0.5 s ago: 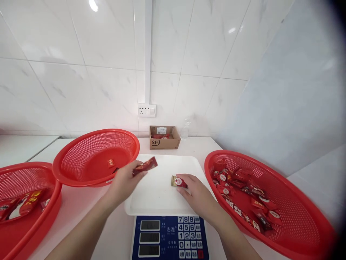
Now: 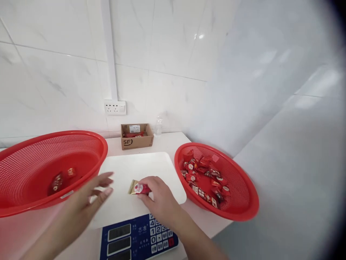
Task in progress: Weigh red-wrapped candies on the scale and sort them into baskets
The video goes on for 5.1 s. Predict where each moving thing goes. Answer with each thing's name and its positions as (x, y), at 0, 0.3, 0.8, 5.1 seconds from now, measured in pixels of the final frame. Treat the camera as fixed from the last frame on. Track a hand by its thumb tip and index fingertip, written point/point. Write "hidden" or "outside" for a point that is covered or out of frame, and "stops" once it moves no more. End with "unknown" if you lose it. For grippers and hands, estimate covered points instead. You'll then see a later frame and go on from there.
red and gold candy: (139, 188) (137, 200) (129, 209) (55, 172)
right hand: (143, 195)/(138, 187) (140, 215)/(138, 208) (132, 245)/(129, 227) (186, 146)/(188, 151)

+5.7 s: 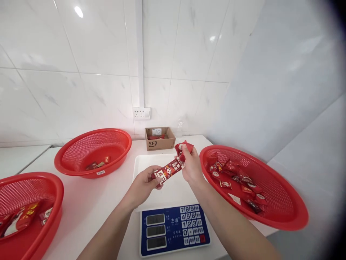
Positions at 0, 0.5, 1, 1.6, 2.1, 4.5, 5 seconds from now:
long red and white snack packet: (169, 170) (161, 156) (164, 161) (159, 175) (159, 175) stops
red candy with round white logo: (184, 148) (182, 162) hidden hidden hidden (169, 171) (169, 171)
red candy with round white logo: hidden (174, 170) (167, 174) (168, 167) (168, 171) (181, 175) (181, 175)
left hand: (164, 177)/(165, 170) (158, 169)/(153, 163) (163, 173)/(158, 168) (158, 166)/(151, 159) (158, 174)/(157, 158) (135, 165)/(137, 169) (137, 168)/(140, 172)
right hand: (184, 143)/(184, 147) (176, 162)/(177, 162) (169, 167)/(165, 168) (162, 180)/(160, 172) (167, 179)/(164, 167) unknown

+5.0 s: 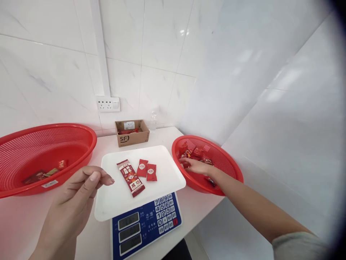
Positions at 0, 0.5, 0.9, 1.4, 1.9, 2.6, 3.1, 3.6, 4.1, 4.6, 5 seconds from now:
red candy with white flower label: hidden hidden (162, 165) (148, 177) (147, 184) stops
white sachet with red stripe: hidden hidden hidden hidden hidden hidden (117, 172) (115, 171) (111, 169) stops
red and black candy: hidden hidden hidden hidden hidden hidden hidden hidden (152, 164) (126, 171) (126, 171)
left hand: (96, 174)/(102, 177) (100, 174)/(106, 180) (112, 176)/(115, 182) (116, 176)/(120, 182) (118, 176)/(122, 183) (141, 195)/(141, 176) (125, 178)/(124, 170) (122, 177)/(122, 169) (119, 172)/(118, 163) (116, 173)/(115, 162) (116, 173)/(116, 163)
right hand: (184, 170)/(181, 162) (182, 158)/(182, 156) (166, 168)/(158, 163) (152, 179)/(143, 179) (148, 163)/(145, 156) (134, 166)/(134, 149) (189, 164)/(187, 158) (204, 181)/(204, 180) (154, 166)/(150, 163) (140, 181)/(136, 170) (142, 179)/(139, 171)

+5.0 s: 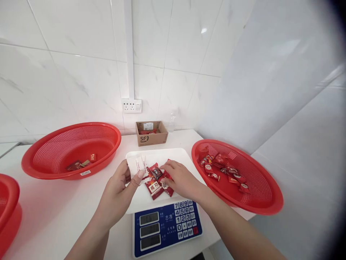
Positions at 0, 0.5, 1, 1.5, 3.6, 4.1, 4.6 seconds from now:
red candy with round white logo: (179, 174) (179, 174) (179, 174) (179, 174) hidden (169, 186) (166, 185)
red candy with white flower label: (167, 186) (167, 186) (167, 186) (167, 186) (170, 186) (155, 185) (140, 185)
white sachet with red stripe: (137, 167) (137, 167) (137, 168) (158, 188) hidden hidden (221, 188)
left hand: (144, 170)/(142, 161) (145, 169)/(142, 161) (145, 169)/(142, 160) (159, 195)/(158, 198) (187, 193)/(180, 167) (165, 193)/(174, 183) (150, 194)/(148, 176)
right hand: (163, 179)/(160, 171) (166, 173)/(163, 165) (157, 182)/(155, 167) (176, 194)/(170, 180) unknown

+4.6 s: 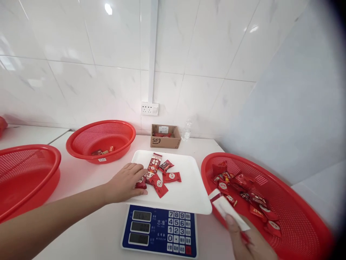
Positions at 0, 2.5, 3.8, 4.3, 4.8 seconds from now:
red candy with white flower label: (142, 181) (145, 174) (145, 174) (146, 171) (139, 161)
white sachet with red stripe: (227, 210) (213, 187) stops
red plastic basket: (23, 177) (48, 205) (72, 173) stops
left hand: (146, 192)/(149, 175) (69, 154)/(68, 154) unknown
right hand: (228, 215)/(224, 208) (214, 203)/(215, 194) stops

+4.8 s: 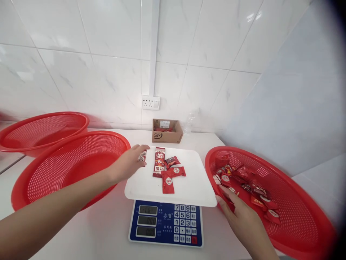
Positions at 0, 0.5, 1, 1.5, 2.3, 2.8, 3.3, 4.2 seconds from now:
long red and white snack packet: (159, 162) (159, 162) (159, 162) (159, 162) (159, 163) (159, 163) (158, 162) (109, 169)
red candy with white flower label: (142, 157) (122, 170) (95, 188) (95, 188) hidden hidden hidden hidden
left hand: (144, 161)/(148, 150) (137, 167)/(142, 166) (159, 195)/(173, 190) (108, 167)/(106, 169) (149, 164)/(162, 163) (154, 166)/(165, 167) (152, 165)/(163, 166) (172, 177)/(175, 162)

